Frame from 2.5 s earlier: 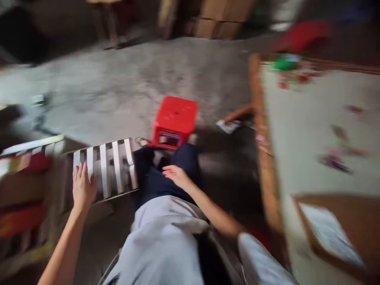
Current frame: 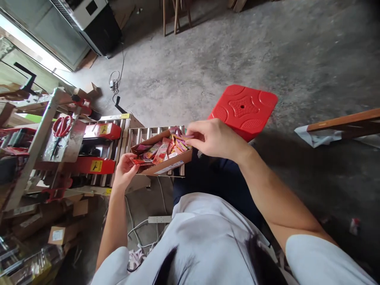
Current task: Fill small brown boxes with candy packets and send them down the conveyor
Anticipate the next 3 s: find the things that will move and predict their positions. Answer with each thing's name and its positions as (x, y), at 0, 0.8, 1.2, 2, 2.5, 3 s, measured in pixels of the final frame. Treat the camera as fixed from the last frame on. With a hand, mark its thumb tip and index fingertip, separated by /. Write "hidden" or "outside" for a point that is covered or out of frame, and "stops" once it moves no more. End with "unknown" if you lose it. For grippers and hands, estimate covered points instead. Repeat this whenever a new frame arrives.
left hand: (141, 164)/(136, 157) (141, 163)/(135, 162) (154, 163)/(147, 164) (154, 163)/(138, 152) (154, 163)/(151, 146) (155, 160)/(155, 145)
right hand: (186, 139)/(188, 142) (176, 152)/(180, 146) (170, 168)/(169, 163) (167, 153)/(163, 145) (160, 155)/(162, 153) (160, 155)/(159, 150)

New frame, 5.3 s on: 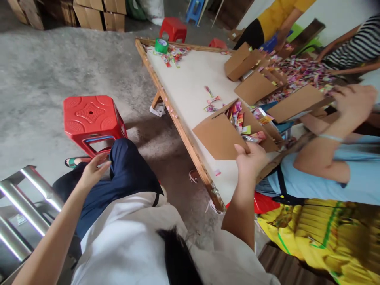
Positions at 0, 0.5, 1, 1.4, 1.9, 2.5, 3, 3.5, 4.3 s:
small brown cardboard box of candy: (235, 133) (84, 163) outside outside outside outside outside outside outside
right hand: (237, 144)/(238, 145) (104, 175)/(105, 176) outside (18, 240)/(20, 230) (0, 253)/(22, 237) outside outside outside (94, 190)/(89, 188)

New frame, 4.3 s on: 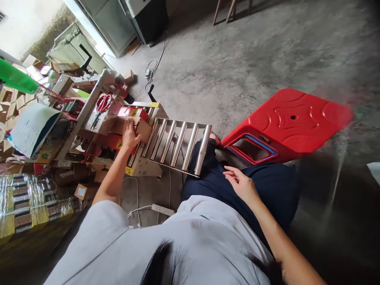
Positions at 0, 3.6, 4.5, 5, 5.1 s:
small brown cardboard box of candy: hidden (181, 141) (186, 151) (152, 137) (148, 136)
right hand: (229, 176)/(226, 168) (186, 153)/(190, 148) (210, 159)/(201, 153) (196, 161)/(192, 155) (198, 163)/(194, 157)

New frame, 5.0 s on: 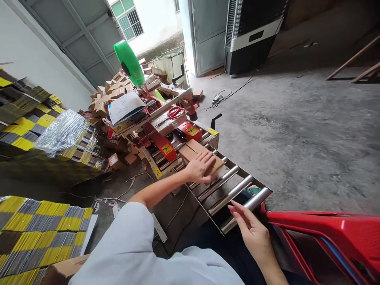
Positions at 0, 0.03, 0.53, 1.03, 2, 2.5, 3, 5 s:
small brown cardboard box of candy: (201, 158) (197, 155) (182, 138) hidden hidden hidden hidden hidden
left hand: (210, 178)/(213, 157) (205, 172)/(208, 153) (235, 208)/(244, 192) (297, 264)/(318, 255) unknown
right hand: (234, 212)/(231, 202) (236, 216)/(232, 205) outside/(281, 280) unknown

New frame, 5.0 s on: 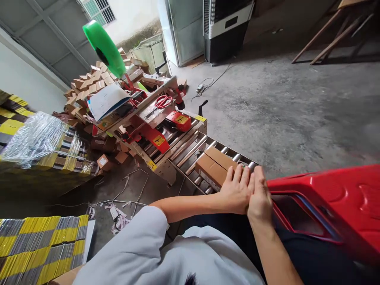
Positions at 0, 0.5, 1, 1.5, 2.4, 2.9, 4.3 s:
small brown cardboard box of candy: (221, 171) (177, 133) hidden hidden hidden hidden hidden
small brown cardboard box of candy: hidden hidden hidden hidden outside (211, 167) (214, 164)
left hand: (251, 200)/(252, 174) (188, 137)/(190, 127) (264, 205)/(277, 190) (310, 242)/(321, 233) (310, 222)/(301, 236) (194, 156)/(192, 159) (199, 160)/(196, 160)

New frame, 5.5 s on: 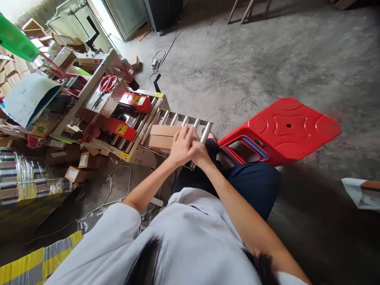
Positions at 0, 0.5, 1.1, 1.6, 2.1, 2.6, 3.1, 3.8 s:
small brown cardboard box of candy: hidden hidden hidden hidden hidden (189, 123) (167, 116) (176, 127)
right hand: (186, 145)/(185, 130) (230, 164)/(228, 158) unknown

